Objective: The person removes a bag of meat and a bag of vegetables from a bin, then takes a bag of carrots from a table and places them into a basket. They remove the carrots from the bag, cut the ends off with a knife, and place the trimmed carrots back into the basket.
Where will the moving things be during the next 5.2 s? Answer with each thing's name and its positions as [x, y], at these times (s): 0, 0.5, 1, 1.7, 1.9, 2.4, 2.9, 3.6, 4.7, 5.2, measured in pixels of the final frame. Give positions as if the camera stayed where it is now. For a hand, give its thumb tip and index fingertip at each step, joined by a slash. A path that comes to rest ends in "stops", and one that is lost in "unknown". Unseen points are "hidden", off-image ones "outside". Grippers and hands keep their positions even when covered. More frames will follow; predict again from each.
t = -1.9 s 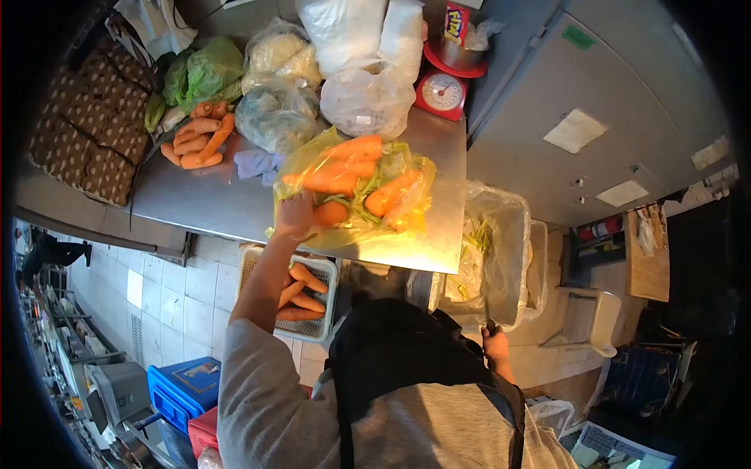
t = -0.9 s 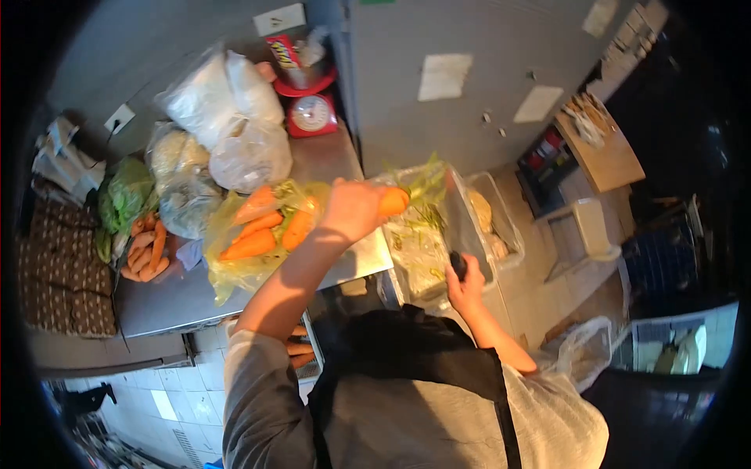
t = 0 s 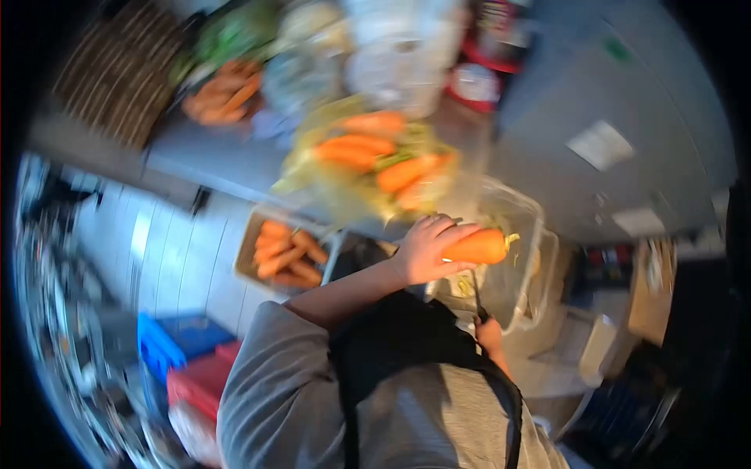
kitchen knife with black handle: [478, 298] [474, 296] [478, 302] [475, 290] [475, 295] [482, 294] [486, 302] [488, 295] [495, 292] [530, 283]
carrot: [473, 246] [300, 245] [300, 245] [300, 245] [300, 245] [300, 245] hidden hidden hidden hidden
large carrot: [406, 174] [406, 174] [400, 173] [290, 174] [237, 240] hidden hidden hidden hidden hidden
thick carrot: [346, 156] [346, 156] [346, 156] [346, 156] [346, 156] [346, 156] [350, 159] [335, 174] [337, 121] [497, 236]
left hand: [467, 271]/[474, 226] [290, 264]/[281, 276] [398, 173]/[395, 160] [281, 174]/[264, 167] [223, 238]/[220, 240] [256, 211]/[236, 212] [334, 153]/[341, 148] [315, 192]/[312, 165] [334, 147]/[315, 112] [480, 242]/[493, 219]
right hand: [475, 316]/[483, 321] [472, 310]/[480, 318] [473, 323]/[478, 331] [472, 314]/[478, 321] [471, 311]/[481, 316] [478, 315]/[487, 320] [478, 324]/[484, 331] [482, 318]/[486, 324] [485, 312]/[490, 317] [511, 305]/[523, 305]

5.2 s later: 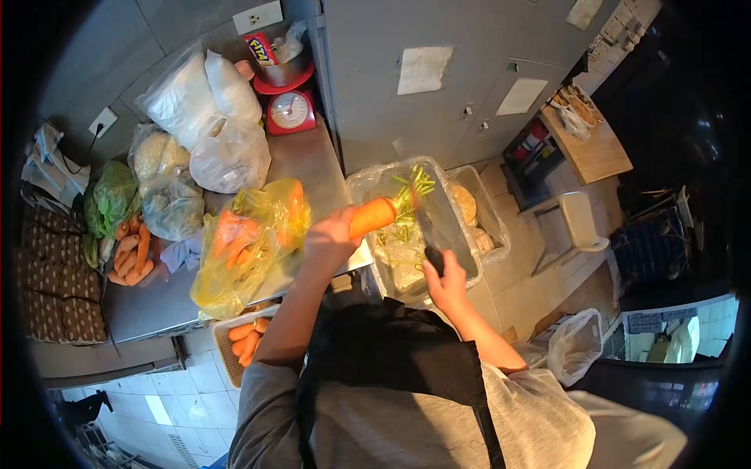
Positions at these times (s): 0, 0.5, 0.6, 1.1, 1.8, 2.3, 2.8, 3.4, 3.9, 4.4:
kitchen knife with black handle: [426, 232] [420, 268] [429, 271] [432, 269] [437, 267] [436, 266] [427, 245] [427, 235] [408, 209] [490, 225]
thick carrot: [368, 218] [366, 216] [331, 236] [255, 365] hidden hidden hidden hidden hidden hidden
carrot: hidden hidden hidden hidden [224, 236] [227, 248] [194, 263] [179, 227] [209, 213] [363, 204]
left hand: [359, 233]/[354, 209] [353, 239]/[341, 206] [323, 259]/[290, 233] [258, 355]/[256, 372] [236, 258]/[228, 253] [234, 258]/[224, 258] [189, 270]/[179, 259] [176, 241]/[162, 226] [200, 232]/[194, 220] [349, 212]/[348, 204]
right hand: [424, 262]/[436, 253] [426, 287]/[438, 285] [434, 284]/[446, 282] [439, 268]/[455, 266] [441, 284]/[454, 282] [442, 286]/[453, 287] [431, 265]/[442, 265] [432, 261]/[443, 261] [416, 250]/[423, 247] [440, 250]/[451, 235]

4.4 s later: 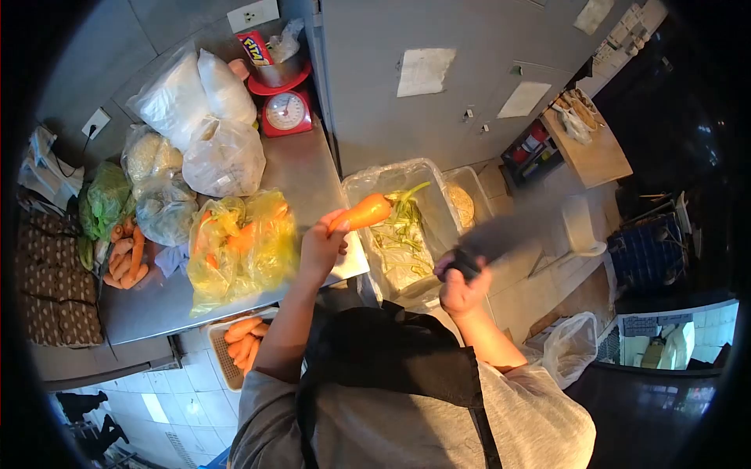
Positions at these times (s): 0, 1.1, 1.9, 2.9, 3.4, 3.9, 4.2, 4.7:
kitchen knife with black handle: [490, 243] [425, 265] [443, 285] [438, 277] [434, 259] [430, 239] [466, 236] [428, 274]
carrot: [360, 215] [233, 370] hidden hidden hidden hidden hidden hidden
long carrot: [244, 237] [244, 237] [244, 237] [189, 235] [160, 199] [402, 234] [398, 235] [388, 236]
left hand: [346, 224]/[345, 214] [251, 345]/[236, 340] [227, 266]/[220, 257] [197, 243]/[184, 227] [167, 190]/[181, 169] [391, 254]/[389, 233] [384, 251]/[383, 233] [379, 254]/[375, 237]
right hand: [438, 267]/[450, 252] [425, 279]/[439, 279] [446, 302]/[455, 306] [440, 295]/[449, 298] [436, 281]/[445, 284] [435, 283]/[446, 274] [448, 277]/[459, 268] [432, 296]/[444, 296]

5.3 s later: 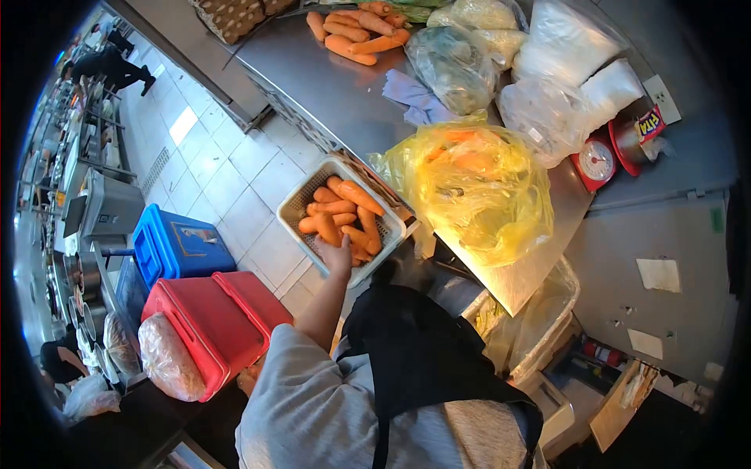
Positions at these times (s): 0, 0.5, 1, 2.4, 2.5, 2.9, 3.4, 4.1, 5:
kitchen knife with black handle: [510, 357] [506, 357] [502, 359] [523, 354] [547, 350] [597, 401] [506, 353] [584, 387] [510, 361]
slender carrot: hidden hidden [489, 169] [612, 163] [609, 219] [585, 316] [566, 316] [578, 325] [329, 227]
left hand: [349, 237]/[319, 233] [486, 184]/[493, 179] [472, 185]/[481, 179] [614, 148]/[589, 142] [605, 191]/[591, 198] [588, 296]/[577, 302] [563, 294]/[556, 302] [577, 306]/[569, 310] [335, 233]/[320, 229]
right hand: [497, 373]/[501, 379] [497, 366]/[500, 373] [490, 371]/[490, 379] [506, 366]/[506, 372] [522, 366]/[523, 372] [577, 401]/[581, 402] [492, 368]/[493, 375] [561, 382]/[563, 385] [501, 365]/[502, 374]

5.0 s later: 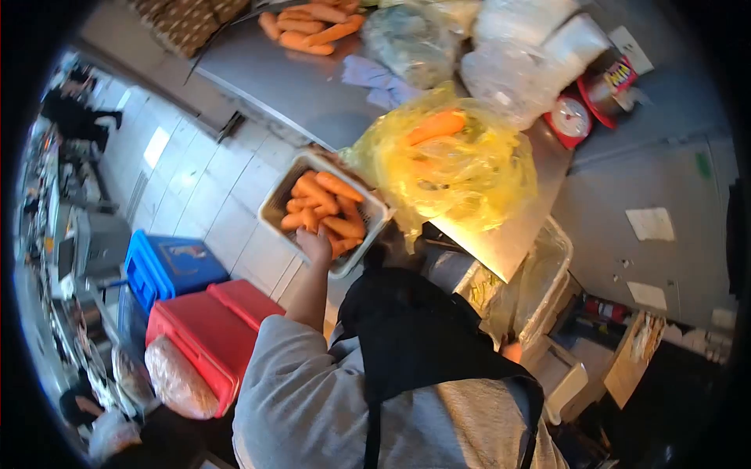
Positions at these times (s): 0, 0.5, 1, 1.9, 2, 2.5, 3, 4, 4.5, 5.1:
kitchen knife with black handle: [512, 328] [509, 328] [514, 341] [509, 330] [513, 329] [519, 334] [531, 337] [556, 343] [570, 335] [548, 295]
tapered carrot: [437, 127] [437, 127] [451, 111] [473, 152] [472, 141] [466, 114] [510, 177] [566, 297] [564, 286] [568, 228]
left hand: [317, 225]/[302, 224] [429, 134]/[431, 116] [451, 112]/[443, 99] [465, 154]/[453, 138] [470, 155]/[456, 137] [476, 112]/[466, 108] unknown
right hand: [503, 334]/[506, 342] [501, 340]/[501, 347] [499, 354]/[497, 359] [497, 344]/[497, 351] [501, 341]/[501, 348] [506, 347]/[503, 351] unknown

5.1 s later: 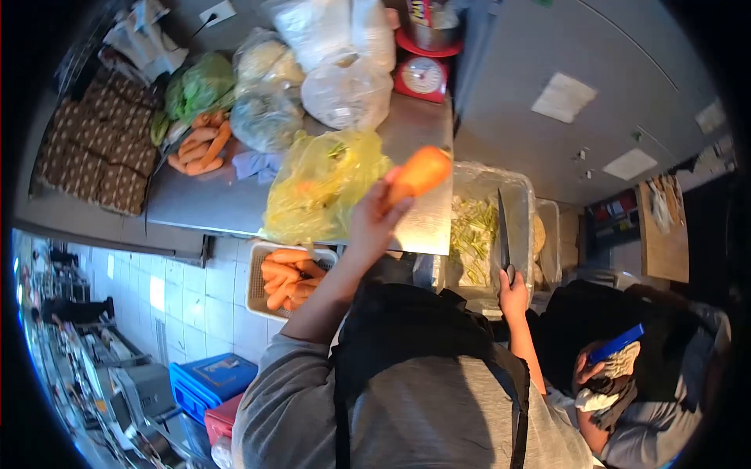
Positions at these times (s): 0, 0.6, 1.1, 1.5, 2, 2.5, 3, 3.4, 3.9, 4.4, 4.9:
kitchen knife with black handle: [505, 238] [513, 241] [497, 216] [502, 234] [520, 255] [544, 287] [571, 301] [537, 220] [377, 180] stops
yellow plastic bag: [325, 185] [325, 185] [325, 185] [325, 185] [372, 173] [439, 175] [458, 232] [467, 244] [467, 244] [467, 244] hidden
tapered carrot: [417, 176] [267, 202] [263, 295] hidden hidden hidden hidden hidden hidden hidden hidden
left hand: [408, 201]/[396, 173] [283, 222]/[255, 210] [271, 293]/[254, 301] [299, 224]/[264, 188] [382, 183]/[387, 157] [467, 193]/[468, 185] [475, 243]/[490, 221] [427, 208]/[421, 186] [341, 330]/[311, 330] [276, 314]/[258, 307] [269, 292]/[271, 280]
right hand: [501, 272]/[510, 272] [501, 266]/[508, 268] [487, 249]/[494, 255] [485, 263]/[492, 270] [503, 282]/[510, 293] [529, 310]/[529, 319] [559, 319]/[553, 328] [539, 255]/[544, 253] [408, 197]/[414, 182] [315, 244]/[312, 233] [288, 235]/[284, 214]

